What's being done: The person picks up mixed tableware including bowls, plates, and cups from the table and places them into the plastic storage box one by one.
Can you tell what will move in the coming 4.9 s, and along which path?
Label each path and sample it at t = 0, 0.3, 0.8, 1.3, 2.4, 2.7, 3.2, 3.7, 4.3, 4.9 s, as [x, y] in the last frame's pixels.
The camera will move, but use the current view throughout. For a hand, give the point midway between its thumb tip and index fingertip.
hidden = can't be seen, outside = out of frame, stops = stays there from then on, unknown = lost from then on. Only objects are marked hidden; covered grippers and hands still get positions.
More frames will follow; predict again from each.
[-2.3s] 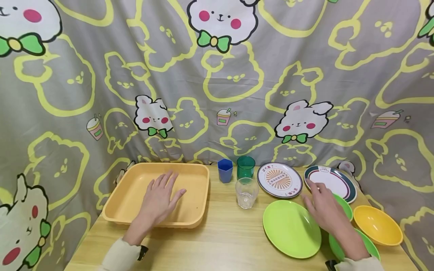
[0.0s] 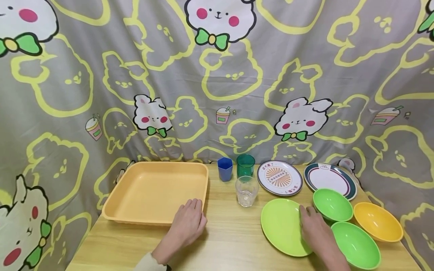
lime green plate: [288, 227] [288, 227] [284, 229] [281, 226] [289, 209] [289, 200] [286, 188] [281, 177] [268, 175] [254, 176]
right hand: [304, 214] [300, 214] [298, 216] [299, 215] [313, 194] [313, 184] [309, 173] [306, 165] [292, 166] [276, 169]

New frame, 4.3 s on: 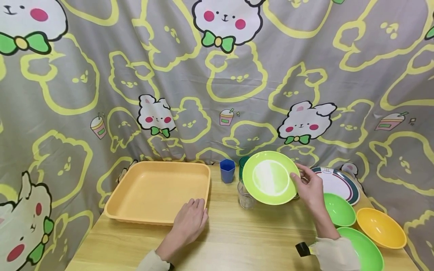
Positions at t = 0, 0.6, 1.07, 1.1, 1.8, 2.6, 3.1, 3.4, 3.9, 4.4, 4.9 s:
lime green plate: [271, 178] [257, 178] [253, 178] [252, 178] [248, 177] [244, 179] [244, 181] [244, 181] [240, 181] [235, 185] [225, 182]
left hand: [204, 212] [204, 212] [204, 211] [204, 210] [214, 181] [221, 172] [223, 174] [223, 175] [219, 176] [214, 177] [204, 174]
right hand: [295, 169] [280, 171] [275, 171] [275, 171] [272, 169] [268, 171] [268, 172] [266, 172] [262, 171] [260, 176] [267, 178]

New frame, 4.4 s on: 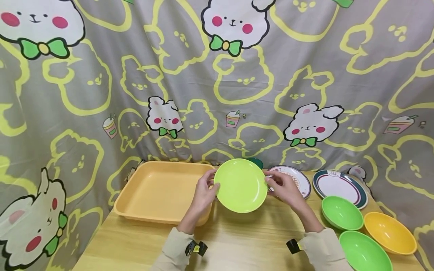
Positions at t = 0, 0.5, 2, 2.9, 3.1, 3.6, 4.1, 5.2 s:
lime green plate: [241, 185] [231, 182] [179, 176] [165, 183] [165, 185] [164, 188] stops
white plate with orange sunburst: [292, 179] [292, 179] [292, 179] [292, 179] [292, 179] [292, 179] [283, 178] [282, 178]
left hand: [219, 178] [210, 174] [159, 172] [144, 175] [145, 177] [144, 182] [143, 181] [140, 187]
right hand: [266, 177] [272, 179] [290, 170] [295, 174] [297, 175] [297, 177] [300, 185] [299, 185]

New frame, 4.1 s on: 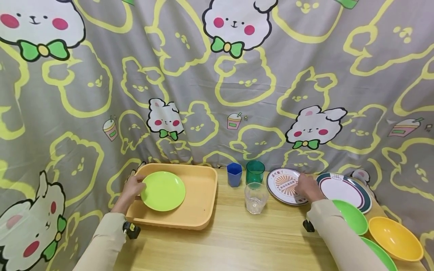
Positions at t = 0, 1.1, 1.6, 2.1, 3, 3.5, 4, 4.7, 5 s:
white plate with orange sunburst: [288, 186] [285, 187] [288, 186] [292, 185] [297, 176] [299, 169] [302, 164] [301, 160] [298, 160]
left hand: [143, 183] [140, 189] [142, 184] [143, 187] [154, 176] [161, 167] [164, 164] [173, 160] [179, 159]
right hand: [303, 188] [302, 188] [309, 182] [310, 173] [315, 164] [320, 158] [326, 158] [330, 161] [327, 163]

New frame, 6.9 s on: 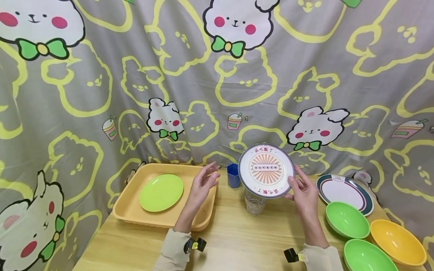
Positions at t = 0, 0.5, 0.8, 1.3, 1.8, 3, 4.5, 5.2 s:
white plate with orange sunburst: [267, 171] [259, 174] [255, 175] [247, 181] [246, 182] [233, 179] [176, 177] [159, 183]
left hand: [216, 169] [223, 172] [227, 174] [228, 177] [226, 179] [214, 176] [157, 173] [140, 179]
right hand: [294, 172] [287, 173] [282, 174] [275, 176] [273, 177] [272, 176] [300, 175] [319, 173]

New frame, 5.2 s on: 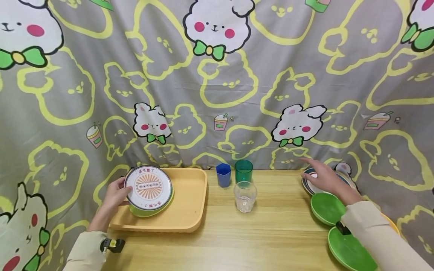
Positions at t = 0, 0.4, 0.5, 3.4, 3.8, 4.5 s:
white plate with orange sunburst: [148, 187] [147, 188] [147, 189] [152, 196] stops
left hand: [128, 184] [126, 184] [126, 184] [134, 190] [135, 187] [135, 181]
right hand: [302, 167] [310, 166] [314, 166] unknown

